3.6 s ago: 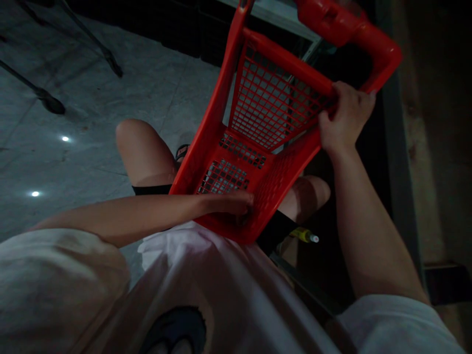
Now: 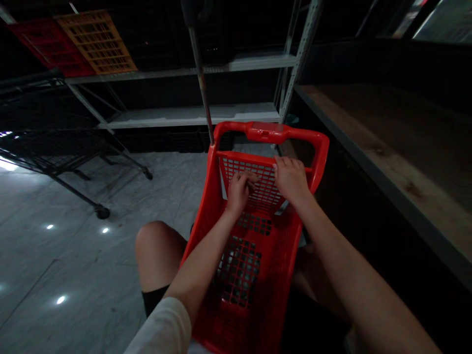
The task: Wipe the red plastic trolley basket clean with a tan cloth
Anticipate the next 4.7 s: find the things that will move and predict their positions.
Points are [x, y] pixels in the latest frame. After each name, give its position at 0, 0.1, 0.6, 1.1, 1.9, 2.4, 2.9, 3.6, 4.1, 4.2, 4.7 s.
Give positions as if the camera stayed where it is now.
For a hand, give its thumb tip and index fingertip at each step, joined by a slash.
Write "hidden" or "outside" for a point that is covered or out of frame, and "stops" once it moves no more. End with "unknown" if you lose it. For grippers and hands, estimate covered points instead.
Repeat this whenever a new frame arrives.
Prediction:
red plastic shopping trolley: [249, 228] [248, 228] [251, 229] [251, 228] [251, 226] [246, 211] [245, 212] [251, 221] [250, 222] [251, 220] [253, 223]
tan cloth: [251, 181] [251, 173] [243, 180] [239, 191] [237, 175] [266, 174] [255, 178] [265, 191] [280, 192] [292, 189] [262, 210]
left hand: [244, 180]/[253, 177] [243, 176]/[252, 172] [241, 184]/[247, 183] [241, 195]/[245, 195] [232, 175]/[235, 172] [265, 179]/[272, 177] [270, 181]/[276, 179] [274, 200]/[282, 197] [276, 200]/[283, 199] [290, 196]/[297, 193] [267, 208]/[269, 202]
right hand: [274, 164]/[273, 157] [274, 164]/[272, 157] [274, 164]/[273, 157] [274, 164]/[274, 158] [278, 155]/[266, 158] [281, 151]/[266, 158] [282, 149]/[264, 157] [287, 142]/[272, 157] [282, 146]/[269, 156] [284, 145]/[269, 154] [280, 146]/[266, 155]

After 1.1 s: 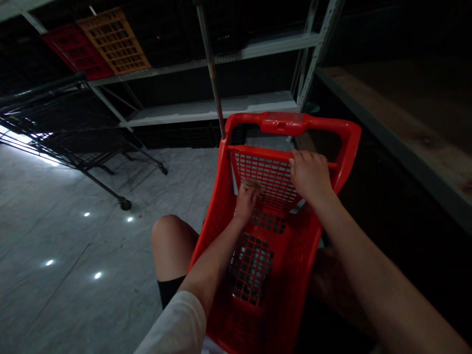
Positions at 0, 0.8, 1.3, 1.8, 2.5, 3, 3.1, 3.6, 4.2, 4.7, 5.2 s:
red plastic shopping trolley: [264, 226] [264, 224] [260, 209] [258, 210] [264, 220] [264, 221] [264, 218] [267, 221] stops
tan cloth: [252, 188] [250, 171] [281, 170] [270, 174] [280, 187] [298, 190] [312, 186] [276, 207] [267, 207] [265, 179] [283, 169]
left hand: [254, 191]/[258, 192] [244, 171]/[248, 167] [280, 175]/[289, 173] [286, 177]/[293, 175] [290, 198]/[299, 194] [293, 197]/[301, 196] [308, 193]/[317, 191] [282, 206]/[284, 199] [261, 206]/[265, 206] [258, 185]/[265, 178] [270, 178]/[281, 168]
right hand: [292, 159]/[291, 152] [296, 149]/[282, 152] [300, 144]/[282, 153] [302, 142]/[280, 152] [307, 133]/[288, 151] [301, 138]/[285, 150] [304, 137]/[285, 148] [299, 138]/[282, 149] [296, 145]/[285, 149] [297, 144]/[287, 149] [300, 144]/[288, 150]

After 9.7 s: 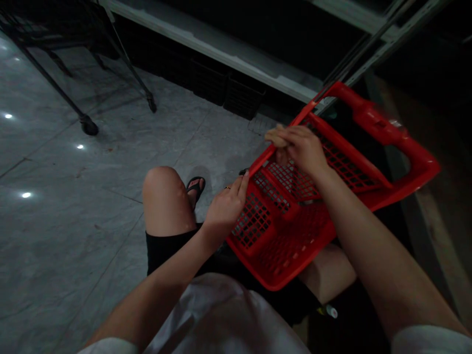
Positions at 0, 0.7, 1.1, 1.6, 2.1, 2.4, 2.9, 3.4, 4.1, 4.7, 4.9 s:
red plastic shopping trolley: [302, 195] [303, 201] [296, 202] [295, 203] [292, 204] [294, 206] [311, 207] [311, 219] [314, 206] [317, 191] [311, 178]
tan cloth: [277, 138] [287, 143] [291, 126] [357, 71] [298, 113] [277, 134] [253, 169] [215, 212] [216, 233] [234, 223] [245, 219]
left hand: [234, 195]/[248, 175] [233, 196]/[254, 176] [227, 197]/[251, 177] [221, 205]/[240, 181] [222, 204]/[241, 179] [236, 192]/[247, 183] [226, 201]/[232, 188] [198, 189]/[220, 181] [250, 176]/[258, 169] [267, 173]/[280, 173] [266, 170]/[276, 170]
right hand: [285, 143]/[272, 136] [292, 148]/[281, 148] [294, 125]/[283, 119] [400, 27]/[398, 1] [283, 132]/[276, 124] [277, 139]/[269, 132] [257, 171]/[247, 163] [223, 222]/[206, 216] [208, 253]/[202, 251] [238, 238]/[225, 234] [254, 235]/[238, 232]

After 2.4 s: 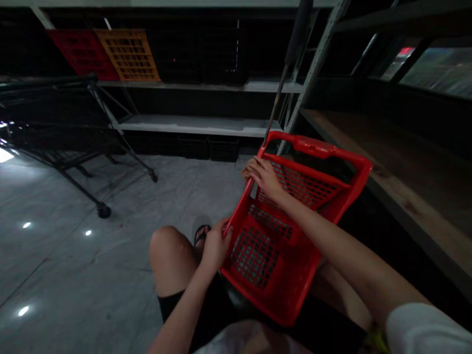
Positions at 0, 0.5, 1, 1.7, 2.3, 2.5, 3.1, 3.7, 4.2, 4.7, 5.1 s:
red plastic shopping trolley: [280, 224] [288, 220] [294, 230] [294, 218] [292, 205] [285, 196] [247, 172] [218, 170] [204, 172] [213, 162] [215, 156]
tan cloth: [248, 172] [238, 204] [216, 252] [225, 274] [238, 258] [248, 251] [269, 210] [267, 191] [230, 186] [234, 176] [263, 163]
left hand: [230, 227]/[238, 217] [223, 238]/[225, 225] [199, 235]/[216, 222] [235, 211]/[241, 203] [252, 203]/[263, 200] [251, 201]/[260, 198] [250, 194]/[245, 195] [214, 182]/[205, 181] [212, 187]/[198, 188] [227, 172]/[216, 175] [228, 169]/[229, 163]
right hand: [249, 176]/[242, 173] [241, 205]/[231, 201] [226, 259]/[209, 257] [222, 299]/[217, 301] [246, 274]/[234, 273] [262, 265]/[246, 268] [278, 213]/[268, 204] [278, 197]/[270, 192] [230, 192]/[220, 183] [237, 181]/[229, 172] [264, 171]/[259, 162]

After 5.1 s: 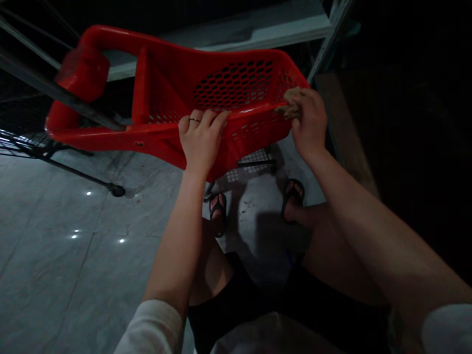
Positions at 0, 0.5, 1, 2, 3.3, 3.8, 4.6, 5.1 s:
red plastic shopping trolley: [199, 106] [192, 104] [185, 103] [189, 102] [192, 104] [188, 99] [178, 89] [181, 93]
tan cloth: [292, 102] [237, 146] [273, 121] [292, 108] [222, 170] [267, 119] [209, 125] [216, 129]
left hand: [228, 129]/[230, 115] [219, 117]/[223, 110] [215, 119]/[221, 106] [213, 118]/[221, 111] [215, 118]/[225, 111] [174, 115]/[174, 114] [180, 102]/[188, 100] [178, 104]/[184, 103]
right hand: [293, 117]/[285, 101] [242, 153]/[231, 151] [278, 118]/[275, 109] [292, 110]/[295, 104] [218, 160]/[225, 161] [268, 108]/[267, 111] [210, 121]/[214, 117] [217, 132]/[219, 130]

